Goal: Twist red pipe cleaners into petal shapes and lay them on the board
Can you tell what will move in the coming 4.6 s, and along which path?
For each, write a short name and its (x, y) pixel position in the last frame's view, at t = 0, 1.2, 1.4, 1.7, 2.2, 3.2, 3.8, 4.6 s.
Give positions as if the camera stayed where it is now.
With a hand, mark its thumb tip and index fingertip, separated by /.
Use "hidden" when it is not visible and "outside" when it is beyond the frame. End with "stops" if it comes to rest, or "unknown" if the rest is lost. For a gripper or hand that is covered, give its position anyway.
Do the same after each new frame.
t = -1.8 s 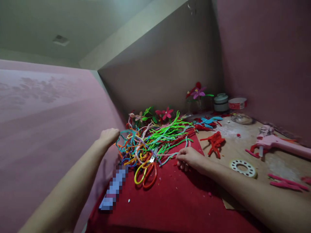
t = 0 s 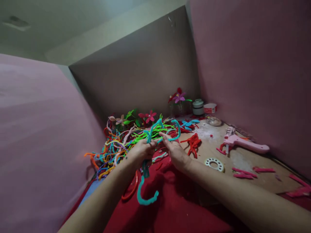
bunch of teal pipe cleaners: (148, 150) (166, 170) (170, 172) (164, 177) (153, 181) (165, 175) (175, 177) (162, 181)
left hand: (160, 142)/(152, 147) (170, 171)/(169, 180) (171, 176)/(170, 185) (163, 186)/(160, 197) (157, 170)/(157, 180) (166, 175)/(169, 184) (142, 169)/(146, 175) (171, 168)/(169, 166)
right hand: (161, 138)/(156, 138) (167, 134)/(167, 139) (170, 132)/(171, 138) (176, 128)/(176, 132) (154, 150)/(159, 150) (165, 130)/(164, 140) (162, 136)/(168, 139) (157, 142)/(160, 150)

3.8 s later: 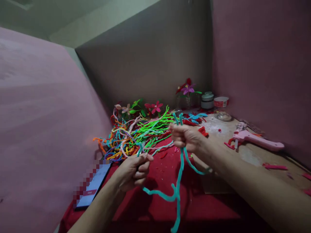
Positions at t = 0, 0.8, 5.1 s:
bunch of teal pipe cleaners: (181, 165) (169, 167) (177, 170)
left hand: (148, 156)/(151, 161) (178, 157)/(175, 155) (85, 118)/(82, 121)
right hand: (170, 125)/(175, 129) (165, 131)/(167, 139) (168, 134)/(170, 141)

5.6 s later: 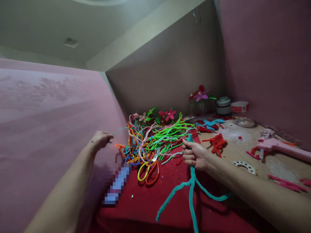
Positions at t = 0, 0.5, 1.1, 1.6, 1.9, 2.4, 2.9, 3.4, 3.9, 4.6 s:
bunch of teal pipe cleaners: (193, 176) (168, 170) (163, 165) (174, 156) (182, 151) (186, 148) (185, 154) (186, 161) (181, 164) (199, 138)
left hand: (110, 129)/(109, 130) (148, 147)/(145, 151) (141, 127)/(143, 128) (163, 137)/(164, 140) (173, 154)/(168, 161) (173, 167)/(168, 175) (140, 136)/(141, 137) (190, 160)/(190, 167) (177, 168)/(178, 175) (182, 188)/(181, 197)
right hand: (183, 140)/(185, 147) (159, 141)/(157, 147) (148, 150)/(149, 152) (172, 134)/(169, 136) (182, 130)/(181, 132) (191, 122)/(191, 127) (188, 121)/(187, 128) (190, 128)/(188, 133) (198, 125)/(195, 126) (200, 124)/(205, 126)

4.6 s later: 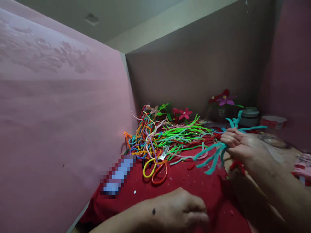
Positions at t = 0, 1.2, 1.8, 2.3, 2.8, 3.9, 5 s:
bunch of teal pipe cleaners: (224, 145) (204, 173) (203, 173) (203, 173) (203, 173) (203, 173) (219, 149)
left hand: (202, 198)/(199, 208) (152, 126)/(148, 125) (152, 123)/(150, 126) (151, 125)/(150, 125) (142, 100)/(142, 102) (142, 97)/(143, 98) (171, 187)/(164, 184)
right hand: (226, 130)/(235, 134) (199, 146)/(200, 151) (199, 146)/(200, 150) (198, 146)/(199, 151) (198, 147)/(200, 151) (199, 146)/(201, 150) (218, 130)/(218, 135)

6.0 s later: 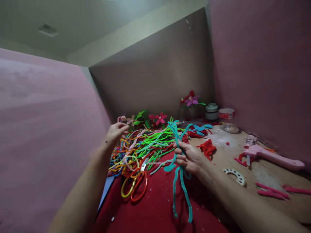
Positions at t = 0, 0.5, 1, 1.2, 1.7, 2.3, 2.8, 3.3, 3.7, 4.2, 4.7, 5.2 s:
bunch of teal pipe cleaners: (180, 165) (177, 165) (177, 161) (176, 161) (177, 163) (172, 171) (182, 156) (183, 158) (182, 163) (175, 174) (180, 181) (156, 161)
left hand: (131, 127)/(129, 128) (176, 138)/(171, 142) (182, 147)/(177, 157) (181, 148)/(176, 158) (169, 139)/(163, 137) (153, 124)/(158, 135) (180, 175)/(173, 175) (171, 207)/(179, 198) (140, 164)/(143, 163) (167, 143)/(165, 150) (166, 142)/(165, 152) (146, 130)/(144, 138)
right hand: (177, 141)/(177, 145) (172, 142)/(173, 149) (176, 136)/(172, 140) (173, 140)/(170, 144) (172, 140)/(172, 146) (163, 150)/(165, 157) (181, 130)/(181, 138) (187, 130)/(190, 136) (180, 136)/(181, 140) (167, 149)/(165, 158) (168, 147)/(168, 157) (159, 164)/(160, 175)

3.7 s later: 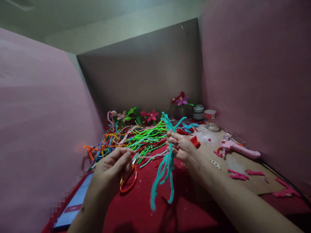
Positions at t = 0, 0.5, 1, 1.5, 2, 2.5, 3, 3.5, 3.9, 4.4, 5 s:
bunch of teal pipe cleaners: (170, 155) (164, 164) (167, 169) (146, 154) (144, 162) (142, 157) (146, 157) (149, 156) (148, 161) (149, 164) (156, 176)
left hand: (132, 155)/(134, 154) (158, 137)/(155, 143) (157, 135)/(156, 145) (138, 125)/(136, 132) (132, 129)/(132, 135) (120, 124)/(124, 124) (139, 137)/(140, 139) (137, 131)/(141, 131) (119, 128)/(125, 127) (154, 173)/(151, 166) (139, 182)/(136, 191)
right hand: (169, 131)/(170, 135) (158, 142)/(155, 150) (158, 140)/(158, 148) (149, 156)/(149, 165) (146, 172)/(145, 184) (145, 176)/(144, 185) unknown

